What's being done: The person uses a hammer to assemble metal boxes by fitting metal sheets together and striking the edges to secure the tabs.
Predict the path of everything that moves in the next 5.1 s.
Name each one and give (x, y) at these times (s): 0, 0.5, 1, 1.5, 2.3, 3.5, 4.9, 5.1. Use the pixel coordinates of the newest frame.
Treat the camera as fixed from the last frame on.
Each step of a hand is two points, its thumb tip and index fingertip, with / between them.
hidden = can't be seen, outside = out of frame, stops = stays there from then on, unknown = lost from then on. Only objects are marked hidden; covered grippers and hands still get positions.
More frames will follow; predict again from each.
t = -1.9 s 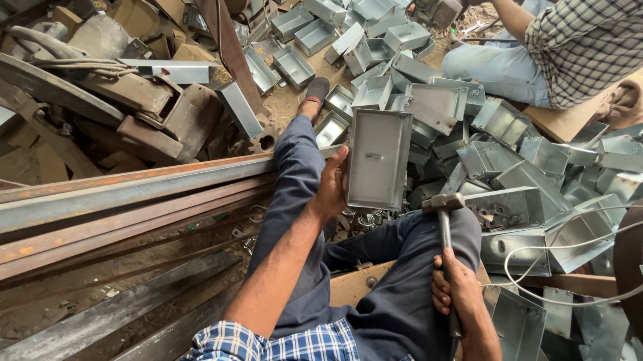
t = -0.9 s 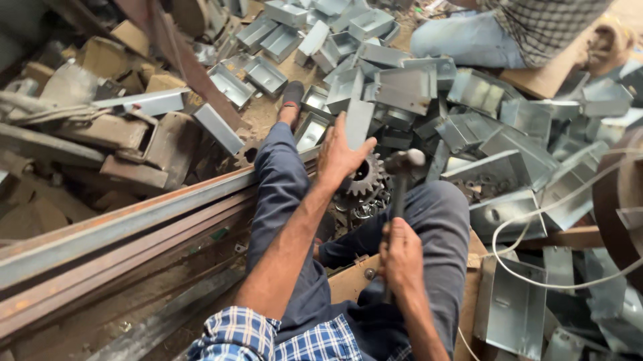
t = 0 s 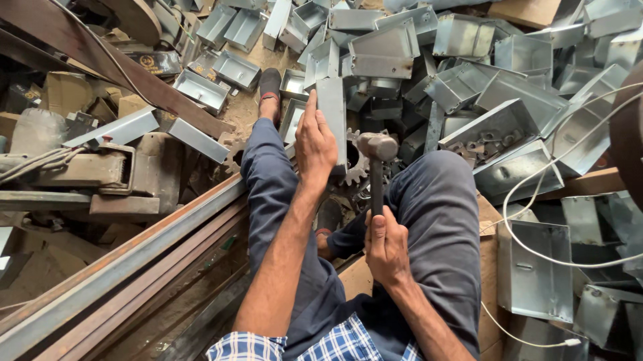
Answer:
open rectangular sheet-metal box: (332, 122) (332, 125) (332, 120) (332, 133) (338, 139) (337, 153) (336, 162) (337, 161)
hammer with dark handle: (377, 186) (367, 187) (364, 191) (376, 187) (370, 188) (364, 184) (367, 177) (378, 176)
left hand: (318, 111)/(312, 92) (319, 112)/(310, 88) (325, 110)/(314, 84) (347, 130)/(322, 94) (336, 130)/(329, 101) (338, 147)/(329, 116) (354, 186)/(326, 131) (354, 186)/(327, 128)
right hand: (379, 213)/(366, 223) (370, 211)/(365, 230) (369, 213)/(361, 231) (380, 211)/(366, 225) (375, 212)/(363, 229) (370, 204)/(362, 225) (374, 202)/(361, 219) (380, 199)/(365, 214)

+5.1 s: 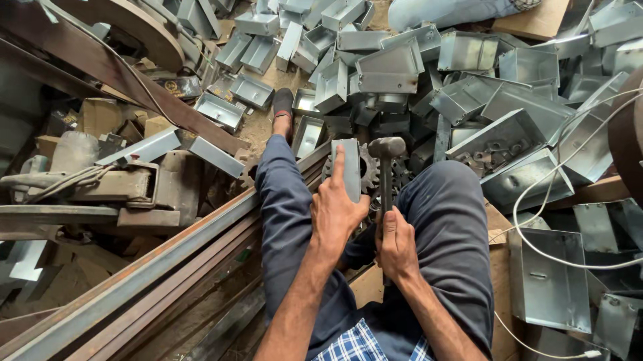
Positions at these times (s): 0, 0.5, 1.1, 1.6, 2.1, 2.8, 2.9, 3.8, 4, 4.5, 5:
open rectangular sheet-metal box: (347, 172) (345, 173) (332, 168) (334, 167) (331, 169) (350, 160) (360, 156) (347, 146) (348, 147) (352, 147) (353, 159)
hammer with dark handle: (387, 186) (370, 189) (443, 203) (438, 202) (436, 203) (463, 207) (459, 209) (355, 191) (349, 190) (383, 175) (456, 223)
left hand: (365, 196)/(335, 141) (362, 197)/(334, 143) (319, 186)/(317, 156) (320, 195)/(323, 163) (311, 179)/(334, 168) (326, 141)/(329, 136) (337, 141)/(337, 139) (335, 146)/(326, 137) (335, 145)/(324, 137) (337, 144)/(326, 138) (306, 141)/(316, 137)
right hand: (390, 208)/(377, 223) (376, 206)/(372, 224) (430, 231)/(430, 247) (437, 215)/(434, 232) (427, 218)/(439, 240) (465, 228)/(449, 217) (462, 229)/(448, 218) (359, 215)/(364, 190) (350, 209)/(356, 187) (382, 204)/(384, 185) (456, 244)/(449, 229)

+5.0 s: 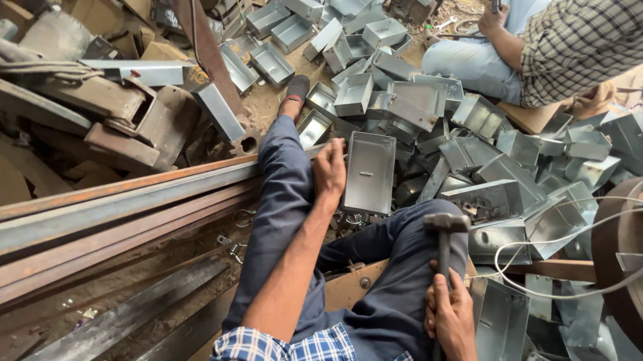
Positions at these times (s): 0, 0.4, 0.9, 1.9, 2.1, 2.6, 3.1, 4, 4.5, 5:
open rectangular sheet-metal box: (370, 172) (372, 173) (377, 160) (360, 149) (359, 149) (361, 149) (359, 148) (361, 152) (371, 158) (369, 156)
hammer with dark handle: (444, 261) (439, 255) (441, 254) (441, 254) (442, 254) (443, 254) (441, 252) (440, 251) (449, 227) (444, 228)
left hand: (336, 139)/(343, 140) (357, 161)/(343, 150) (356, 154)/(350, 129) (325, 145)/(352, 141) (322, 145)/(350, 140) (318, 145)/(345, 135) (318, 145)/(343, 136) (373, 152)/(353, 118) (372, 148)/(362, 128) (380, 154)/(356, 128)
right hand: (441, 278)/(434, 264) (439, 270)/(427, 259) (439, 269)/(426, 258) (438, 269)/(428, 259) (438, 268)/(428, 258) (439, 267)/(428, 258) (439, 266)/(428, 257) (433, 263)/(426, 254) (431, 249)/(439, 237) (437, 250)/(434, 246)

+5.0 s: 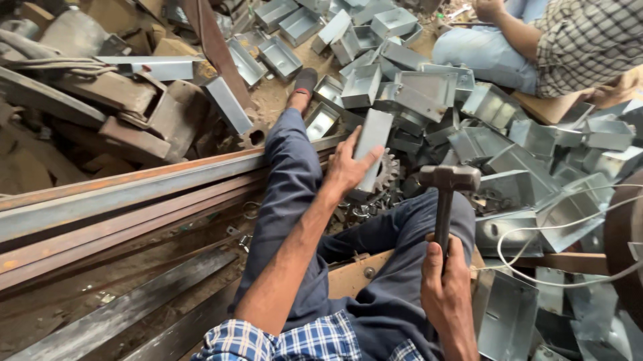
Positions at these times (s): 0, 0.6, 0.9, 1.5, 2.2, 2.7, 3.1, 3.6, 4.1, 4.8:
open rectangular sheet-metal box: (370, 152) (356, 137) (369, 139) (357, 151) (370, 157) (359, 155) (362, 147) (367, 137) (370, 139) (364, 135)
hammer with dark handle: (443, 223) (441, 243) (441, 243) (436, 242) (403, 203) (464, 262) (470, 252) stops
left hand: (380, 150)/(357, 124) (312, 134)/(357, 134) (323, 136)/(357, 129) (371, 166)/(349, 129) (362, 152)/(355, 131) (355, 144)/(349, 134) (351, 158)/(351, 136) (321, 135)/(355, 127) (324, 137)/(354, 129) (324, 137)/(349, 127)
right hand: (436, 244)/(434, 241) (443, 256)/(429, 256) (442, 255)/(428, 254) (435, 254)/(422, 253) (400, 220)/(405, 216) (460, 273)/(445, 273) (465, 261)/(450, 262) (469, 263)/(453, 265) stops

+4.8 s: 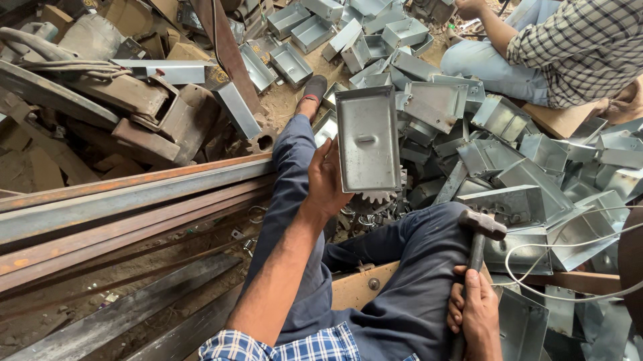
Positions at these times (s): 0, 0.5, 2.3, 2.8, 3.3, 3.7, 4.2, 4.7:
open rectangular sheet-metal box: (368, 139) (373, 163) (388, 176) stops
hammer with dark handle: (475, 261) (477, 261) hidden hidden hidden (487, 264) (488, 276) (486, 274)
shiny metal ring with cylindrical end: (250, 247) (250, 247) (249, 255) (261, 256) (256, 258) (251, 261) (240, 265) (366, 265)
left hand: (327, 140)/(352, 131) (370, 159)/(360, 142) (274, 259)/(270, 258) (277, 257)/(264, 253) (241, 253)/(241, 244) (253, 283)/(248, 281) (251, 260)/(245, 256) (376, 256)/(361, 257)

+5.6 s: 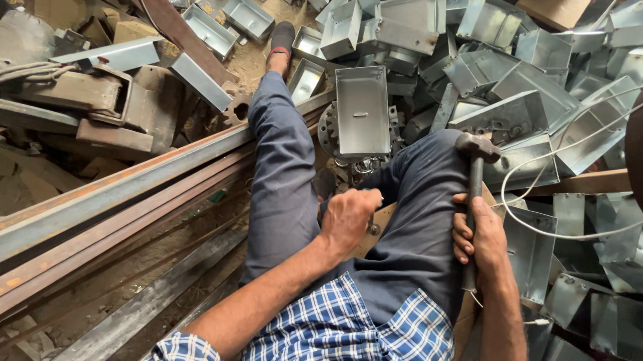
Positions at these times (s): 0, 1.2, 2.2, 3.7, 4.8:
hammer with dark handle: (474, 191) (476, 194) (474, 195) (460, 190) (471, 77)
shiny metal ring with cylindrical end: (371, 221) (380, 243) (368, 112) (365, 117) (367, 118)
left hand: (371, 201)/(371, 201) (381, 253)/(387, 225) (366, 97)/(377, 72) (367, 110)/(367, 93) (369, 111)/(362, 95)
right hand: (478, 198)/(454, 200) (481, 204)/(456, 204) (480, 205)/(454, 204) (451, 203)/(442, 203) (421, 119)/(435, 118)

